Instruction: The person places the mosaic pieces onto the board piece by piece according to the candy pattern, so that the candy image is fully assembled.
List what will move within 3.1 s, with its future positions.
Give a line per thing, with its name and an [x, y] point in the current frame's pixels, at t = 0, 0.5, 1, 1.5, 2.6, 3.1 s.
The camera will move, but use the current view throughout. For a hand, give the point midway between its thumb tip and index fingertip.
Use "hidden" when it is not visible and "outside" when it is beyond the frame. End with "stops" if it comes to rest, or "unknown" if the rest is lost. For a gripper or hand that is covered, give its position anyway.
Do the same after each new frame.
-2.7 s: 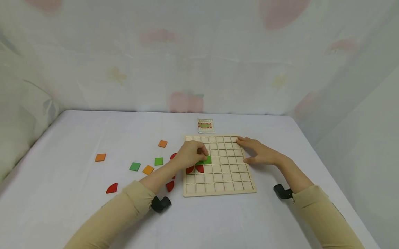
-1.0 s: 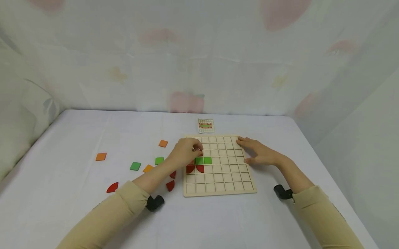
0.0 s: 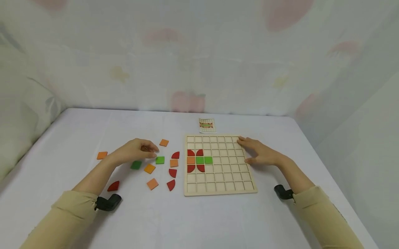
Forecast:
light green square tile: [160, 160] [160, 160] [160, 160] [160, 159] [162, 157] [177, 154]

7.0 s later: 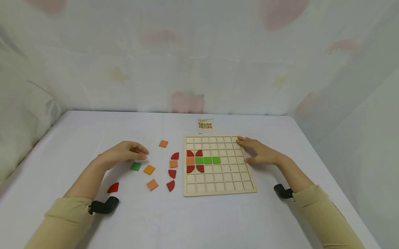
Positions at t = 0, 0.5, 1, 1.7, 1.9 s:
left hand: [143, 157] [135, 167] stops

